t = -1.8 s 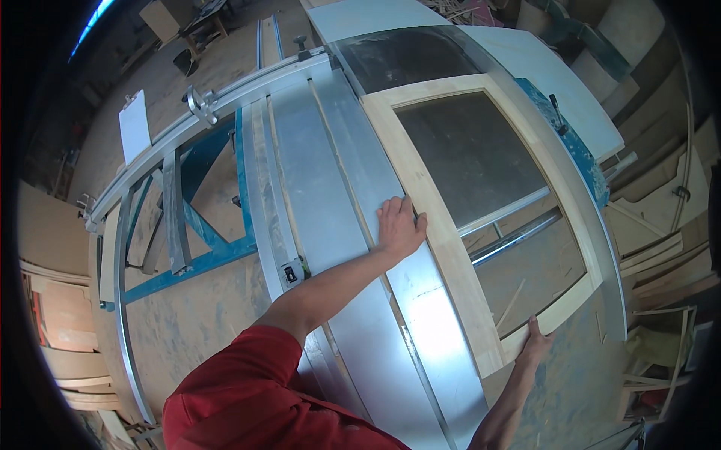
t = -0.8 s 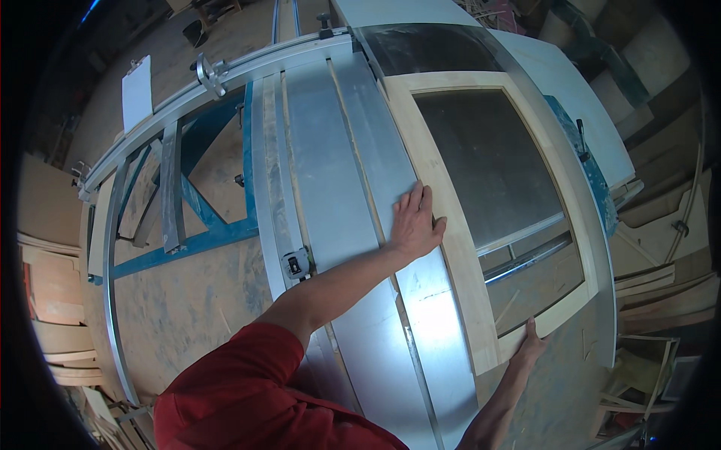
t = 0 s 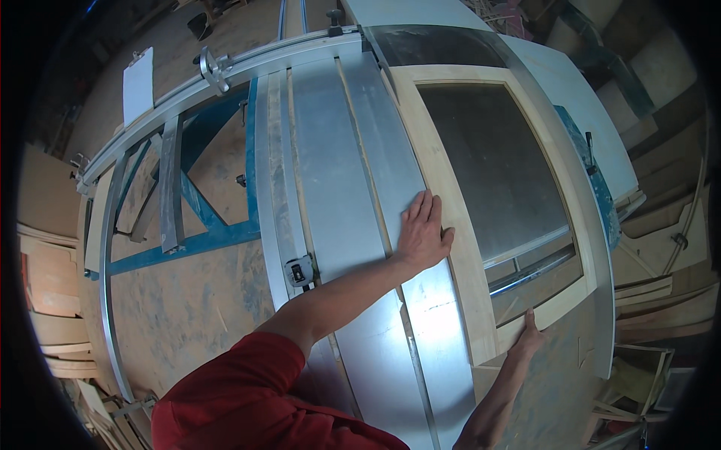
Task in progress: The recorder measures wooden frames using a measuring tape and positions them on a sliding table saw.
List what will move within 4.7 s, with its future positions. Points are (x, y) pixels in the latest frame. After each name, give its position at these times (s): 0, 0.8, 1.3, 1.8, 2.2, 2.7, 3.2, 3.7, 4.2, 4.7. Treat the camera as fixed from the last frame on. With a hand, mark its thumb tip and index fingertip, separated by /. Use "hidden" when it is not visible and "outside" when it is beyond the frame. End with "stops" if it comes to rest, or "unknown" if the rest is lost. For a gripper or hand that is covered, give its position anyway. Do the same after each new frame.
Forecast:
long pale wooden frame: (496, 189) (489, 165) (476, 139) (461, 119) (464, 114) (460, 107) (456, 103) (456, 113) (472, 134) (477, 144)
aluminium sliding saw carriage: (351, 242) (351, 242) (351, 242) (351, 242) (353, 240) (357, 240) (360, 242) (364, 250) (369, 256) (370, 262)
left hand: (448, 231)/(435, 198) (447, 230)/(433, 198) (441, 221)/(428, 191) (435, 218)/(424, 187) (306, 175)/(299, 157) (288, 183)/(274, 161) (295, 185)/(275, 162) (292, 183)/(276, 158) (303, 189)/(283, 165) (308, 192)/(289, 169)
right hand: (530, 310)/(540, 309) (523, 279)/(543, 277) (513, 245)/(544, 251) (500, 215)/(520, 218) (498, 201)/(514, 203) (491, 187)/(506, 191) (483, 175)/(502, 180) (496, 186)/(512, 192) (507, 205)/(520, 212) (508, 211)/(523, 216)

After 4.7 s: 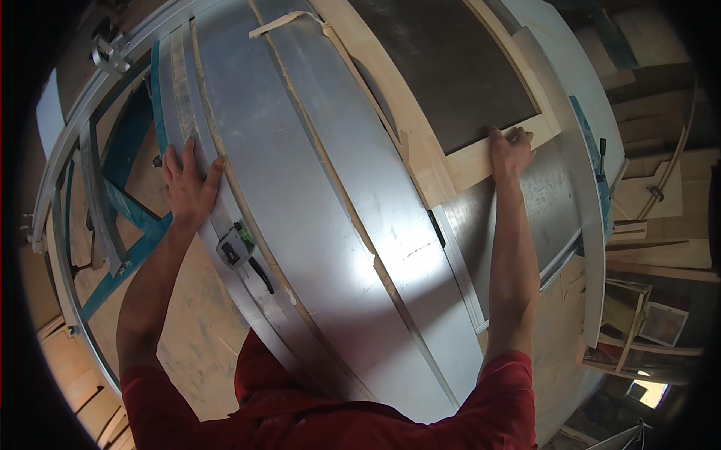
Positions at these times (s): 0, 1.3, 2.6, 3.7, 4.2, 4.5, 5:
long pale wooden frame: (437, 47) (427, 14) (343, 19) (369, 132) stops
green and silver tape measure: (235, 246) (235, 246) (235, 246) (218, 267) (176, 220) (163, 202) (171, 217)
aluminium sliding saw carriage: (327, 214) (327, 211) (332, 258) stops
left hand: (218, 163)/(189, 141) (213, 162)/(186, 138) (150, 188)/(149, 147) (160, 343)/(173, 294) (165, 263)/(171, 247) (147, 227)/(150, 217) (121, 225)/(125, 221)
right hand: (493, 129)/(511, 134) (474, 97)/(495, 98) (206, 117)/(247, 76) (200, 322)/(206, 303) (431, 328)/(435, 322) (444, 325)/(447, 322) (393, 343)/(396, 339)

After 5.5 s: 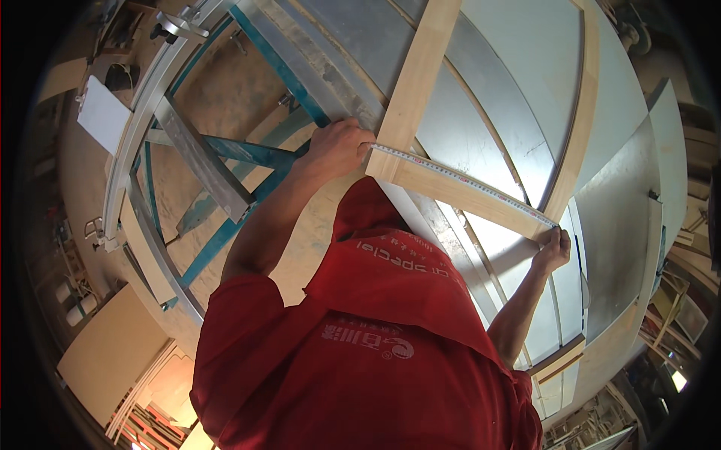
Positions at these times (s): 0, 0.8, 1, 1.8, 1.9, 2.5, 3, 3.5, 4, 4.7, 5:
long pale wooden frame: (513, 84) (513, 84) (513, 84) (513, 84) (513, 84) (513, 84) (513, 84) (515, 84) (512, 84) (497, 198) (373, 169)
green and silver tape measure: (358, 144) (452, 130) (475, 140) (461, 135) (440, 146) (374, 131) (371, 121) (382, 166) (381, 202) (400, 391) (411, 382)
left hand: (363, 144)/(368, 142) (439, 130)/(437, 125) (449, 134)/(446, 129) (449, 134)/(446, 128) (436, 141)/(432, 137) (382, 132)/(378, 130) (376, 124)/(374, 122) (396, 166)/(391, 157) (398, 195)/(392, 188) (408, 391)/(397, 389) (407, 386)/(401, 379)
right hand: (558, 230)/(555, 229) (585, 218)/(585, 218) (591, 224)/(591, 223) (581, 208)/(583, 204) (542, 186)/(544, 181) (441, 155)/(446, 149) (440, 149)/(443, 145) (536, 174)/(551, 175) (540, 222)/(550, 225) (532, 296)/(514, 285) (508, 243)/(502, 234)

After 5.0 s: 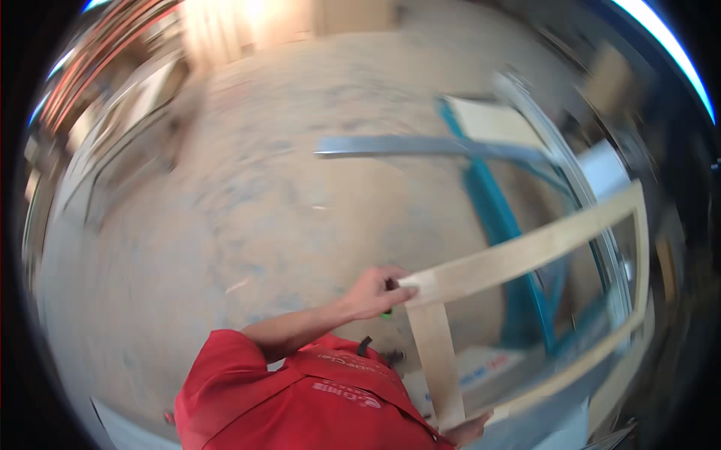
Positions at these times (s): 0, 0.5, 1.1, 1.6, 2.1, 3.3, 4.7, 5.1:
long pale wooden frame: (546, 315) (426, 189) (262, 175) (183, 197) (154, 173) (147, 120) (159, 95) (159, 95)
green and silver tape measure: (389, 295) (310, 295) (259, 303) (228, 316) (180, 294) (135, 199) (123, 197) (118, 217)
left hand: (411, 289)/(410, 285) (309, 273)/(312, 277) (246, 287)/(242, 288) (211, 308)/(207, 310) (168, 286)/(167, 288) (132, 184)/(133, 185) (124, 188)/(128, 180) (122, 235)/(126, 221)
right hand: (489, 412)/(473, 412) (495, 281)/(501, 266) (369, 182)/(368, 197) (284, 177)/(298, 186) (236, 171)/(252, 176) (222, 132)/(232, 132) (180, 234)/(190, 243) (148, 208)/(150, 217)

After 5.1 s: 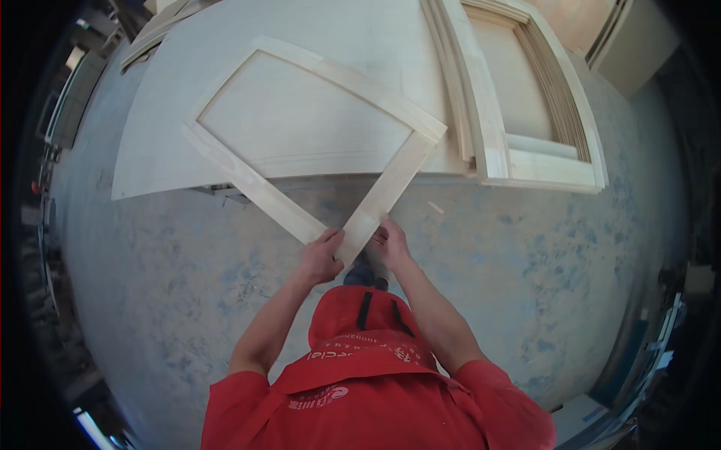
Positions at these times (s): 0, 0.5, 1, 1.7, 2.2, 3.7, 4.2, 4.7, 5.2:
shorter pale wooden frame: (310, 135) (321, 119) (409, 200) (590, 381) (630, 363) (661, 390) (655, 402) stops
green and silver tape measure: (291, 198) (271, 235) (281, 239) (555, 380) (624, 368) (657, 361) (650, 381) (648, 385) (647, 386)
left hand: (335, 257)/(340, 231) (271, 208)/(274, 214) (291, 211)/(306, 211) (575, 375)/(570, 352) (631, 370)/(623, 360) (658, 364)/(656, 363) (651, 383)/(649, 383) (649, 387)/(647, 386) (647, 389)/(645, 387)
right hand: (386, 217)/(376, 222) (387, 207)/(381, 216) (471, 303)/(461, 304) (498, 415)/(489, 412) (536, 405)/(534, 401) (627, 405)/(624, 403) (627, 413)/(625, 410) (631, 410)/(629, 408) (616, 417)/(617, 412)

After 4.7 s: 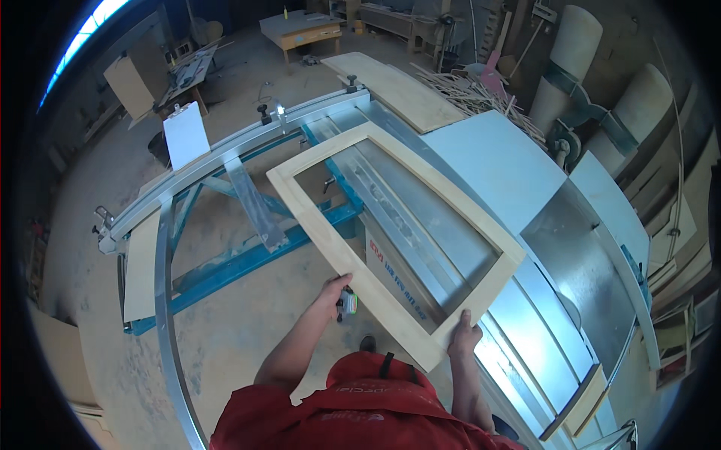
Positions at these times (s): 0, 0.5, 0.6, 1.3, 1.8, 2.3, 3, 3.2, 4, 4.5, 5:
shorter pale wooden frame: (397, 231) (394, 191) (396, 195) (409, 195) (403, 193) (407, 197) (399, 196) (400, 195) (405, 200) (400, 191) (488, 276)
green and silver tape measure: (348, 301) (351, 266) (358, 280) (376, 293) (361, 268) (365, 274) (353, 280) (352, 282) (353, 283) (351, 281) (438, 378)
aluminium sliding saw carriage: (467, 247) (467, 247) (459, 271) (461, 277) (461, 271) (464, 278) (473, 276) (473, 275) (458, 255) (441, 286) (441, 286)
left hand: (350, 275)/(352, 279) (359, 239)/(358, 247) (364, 252)/(364, 260) (377, 270)/(384, 276) (363, 239)/(367, 247) (366, 246)/(369, 256) (358, 251)/(360, 261) (356, 254)/(357, 265) (356, 258)/(357, 265) (352, 257)/(353, 265) (437, 348)/(438, 355)
right hand: (467, 310)/(460, 313) (498, 369)/(482, 369) (518, 386)/(507, 386) (536, 381)/(519, 390) (539, 377)/(521, 390) (535, 385)/(516, 395) (530, 391)/(510, 407) (528, 391)/(511, 407) (519, 373)/(513, 373) (502, 233)/(518, 226) (563, 304)/(575, 291)

